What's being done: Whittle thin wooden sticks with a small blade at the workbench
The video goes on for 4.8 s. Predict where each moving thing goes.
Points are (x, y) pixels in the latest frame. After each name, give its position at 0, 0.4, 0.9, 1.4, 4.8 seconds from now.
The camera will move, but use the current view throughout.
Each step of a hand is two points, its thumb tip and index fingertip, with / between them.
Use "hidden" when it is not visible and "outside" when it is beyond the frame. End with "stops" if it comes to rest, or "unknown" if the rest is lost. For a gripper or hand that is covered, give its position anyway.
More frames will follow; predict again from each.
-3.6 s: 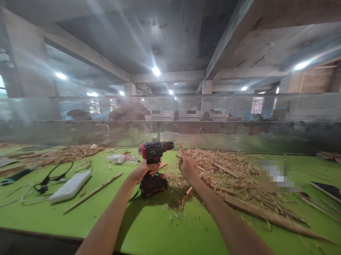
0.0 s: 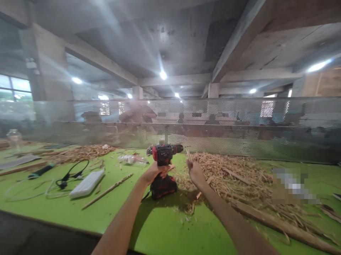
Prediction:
right hand: (187, 160)/(189, 165) (194, 160)/(191, 157) (196, 161)/(193, 157) (191, 161)/(187, 160) unknown

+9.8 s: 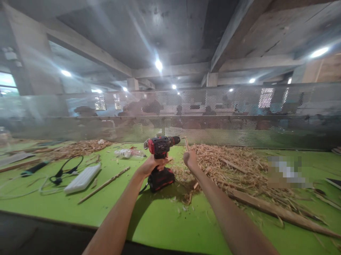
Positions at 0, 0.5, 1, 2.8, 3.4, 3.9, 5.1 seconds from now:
thin whittled wooden stick: (189, 151) (190, 151) (188, 151) hidden (192, 152) (191, 154) (179, 165)
right hand: (186, 155)/(185, 156) (187, 155)/(185, 159) (177, 155)/(181, 161) unknown

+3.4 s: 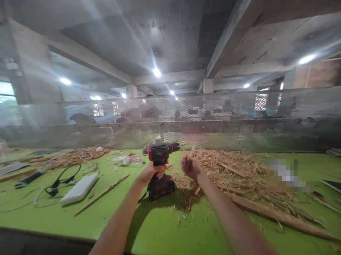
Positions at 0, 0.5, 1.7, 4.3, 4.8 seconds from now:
thin whittled wooden stick: (190, 158) (189, 159) (178, 171) (202, 163) (202, 161)
left hand: (167, 168)/(167, 165) (168, 169)/(166, 166) (169, 169)/(169, 163) (200, 162)/(196, 159) (189, 155)/(184, 154)
right hand: (185, 161)/(187, 161) (185, 157)/(185, 161) (180, 170)/(178, 169) (207, 176)/(206, 176) (213, 163)/(213, 166)

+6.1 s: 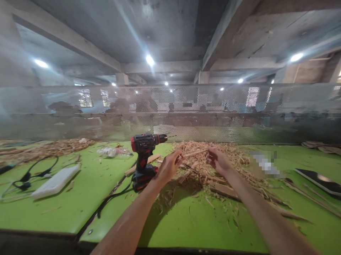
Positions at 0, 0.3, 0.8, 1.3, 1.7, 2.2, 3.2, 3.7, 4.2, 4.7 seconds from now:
left hand: (185, 158)/(184, 160) (184, 159)/(185, 156) (184, 163)/(185, 158) (182, 160)/(184, 157) (182, 157)/(180, 160) (183, 158)/(181, 155) (186, 159)/(183, 159) (184, 156)/(181, 163) (188, 163)/(193, 160) (191, 170)/(195, 164)
right hand: (207, 147)/(208, 150) (202, 151)/(203, 153) (203, 149)/(205, 152) (204, 150)/(204, 150) (207, 149)/(207, 149) (207, 150)/(206, 150) (201, 154)/(201, 152) (201, 152)/(202, 155) (196, 154)/(199, 159) (195, 155)/(199, 160)

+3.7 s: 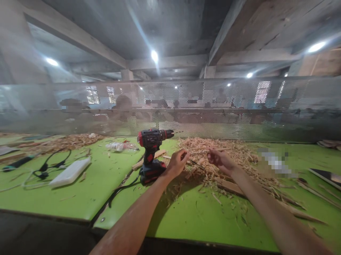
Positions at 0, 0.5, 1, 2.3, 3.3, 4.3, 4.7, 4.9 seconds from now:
thin whittled wooden stick: (201, 152) (205, 154) (207, 153) (212, 151) (212, 150) (205, 153) (203, 158) (204, 156)
left hand: (190, 153)/(187, 160) (195, 160)/(199, 157) (198, 167)/(202, 161) (200, 164)/(202, 160) (201, 169)/(204, 158) (205, 174)/(199, 168) (199, 161)/(198, 159) (199, 160)/(197, 157)
right hand: (208, 149)/(209, 152) (203, 151)/(206, 156) (202, 152)/(205, 157) (203, 143)/(211, 158) (204, 143)/(210, 159) (192, 151)/(200, 164) (206, 142)/(212, 157) (208, 140)/(212, 155)

